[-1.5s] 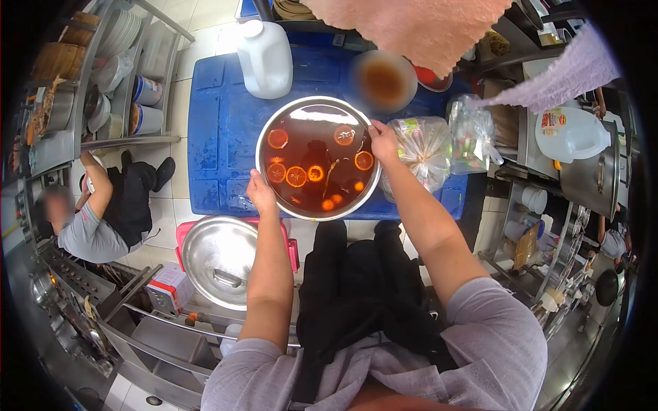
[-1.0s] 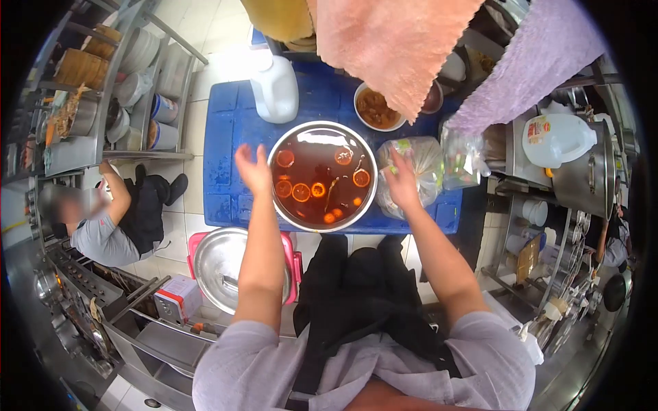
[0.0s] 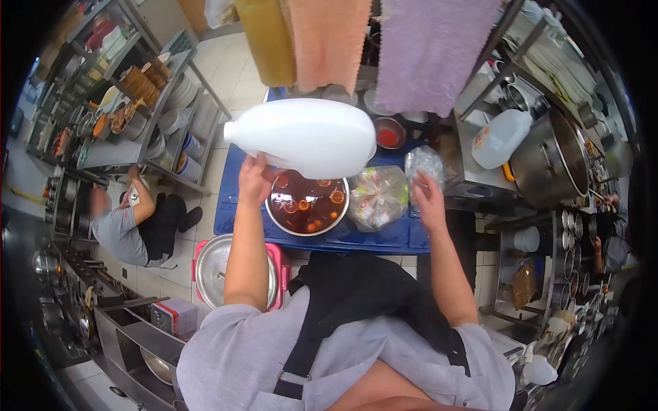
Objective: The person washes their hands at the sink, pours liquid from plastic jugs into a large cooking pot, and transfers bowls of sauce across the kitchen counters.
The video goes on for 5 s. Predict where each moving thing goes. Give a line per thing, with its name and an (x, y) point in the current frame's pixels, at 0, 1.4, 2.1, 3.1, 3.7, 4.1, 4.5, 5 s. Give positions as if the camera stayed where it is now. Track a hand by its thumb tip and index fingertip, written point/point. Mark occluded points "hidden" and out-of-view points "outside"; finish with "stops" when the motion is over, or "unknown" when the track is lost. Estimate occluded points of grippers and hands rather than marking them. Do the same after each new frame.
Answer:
white plastic gallon jug: (305, 138) (468, 179) (297, 142) (245, 140) (246, 144) (269, 133) (284, 134) (257, 153)
left hand: (260, 151)/(266, 138) (446, 180)/(449, 162) (273, 136)/(271, 124) (232, 144)/(227, 142) (211, 146)/(215, 149) (238, 150)/(242, 146) (257, 156)/(255, 148) (252, 154)/(245, 151)
right hand: (415, 191)/(419, 174) (503, 227)/(500, 207) (455, 246)/(468, 228) (404, 239)/(406, 224) (304, 172)/(305, 151) (287, 172)/(289, 156) (307, 186)/(308, 171) (400, 249)/(404, 242)

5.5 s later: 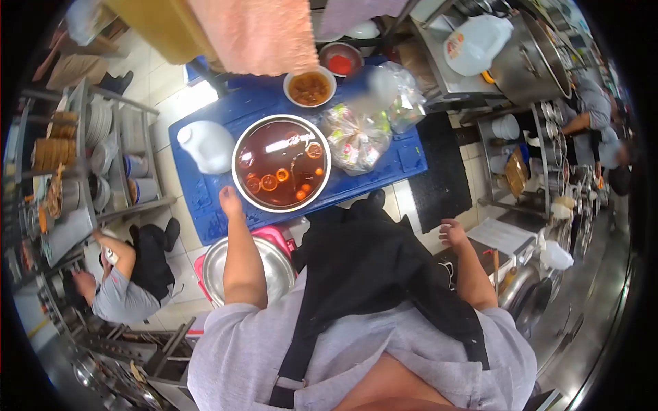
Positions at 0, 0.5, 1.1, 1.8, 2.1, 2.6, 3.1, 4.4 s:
long metal ladle with wooden handle: (496, 279) (496, 279) (496, 279) (496, 279) (496, 279) (496, 279) (496, 279) (557, 300)
left hand: (229, 186)/(225, 186) (231, 178)/(234, 176) (231, 169)/(234, 169) (231, 170)/(234, 169) (229, 171)/(232, 171) (230, 172)/(231, 172) (249, 158)/(241, 151) (548, 149)/(548, 148)
right hand: (439, 225)/(439, 218) (329, 162)/(331, 160) (332, 164)/(332, 151) (334, 165)/(330, 152) (332, 165)/(330, 153) (331, 164)/(330, 153) (481, 222)/(488, 215) (551, 287)/(552, 296)

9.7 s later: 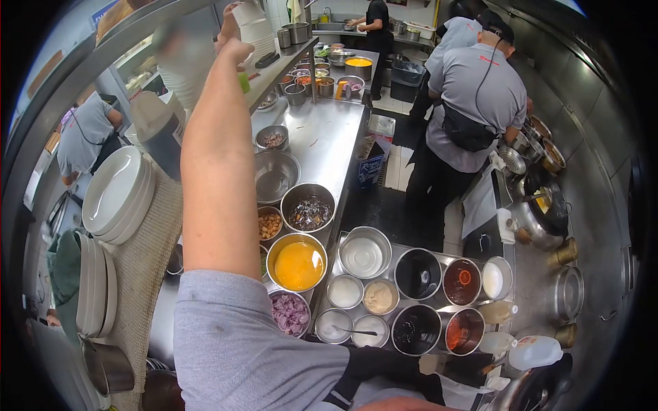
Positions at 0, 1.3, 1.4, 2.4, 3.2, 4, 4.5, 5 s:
white paper tub: (248, 14) hidden hidden (521, 350) hidden hidden hidden hidden
left hand: (253, 50)/(241, 37) (289, 146)/(288, 129) (276, 152)/(271, 136) (477, 343)/(486, 338) unknown
right hand: (473, 382)/(482, 373) (485, 395)/(492, 389) (486, 400)/(493, 395) outside unknown

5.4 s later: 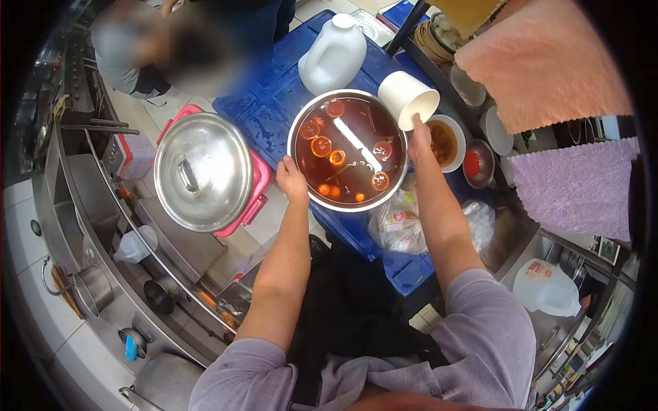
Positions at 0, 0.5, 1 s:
large steel bowl of red sauce with orange slices: (347, 150) (340, 160) (299, 234)
white paper tub: (408, 101) (410, 104) (373, 113)
left hand: (285, 156)/(295, 166) (273, 167)/(285, 174) (217, 272)/(232, 264)
right hand: (416, 112)/(409, 114) (415, 119)/(408, 119) (389, 146)/(370, 144)

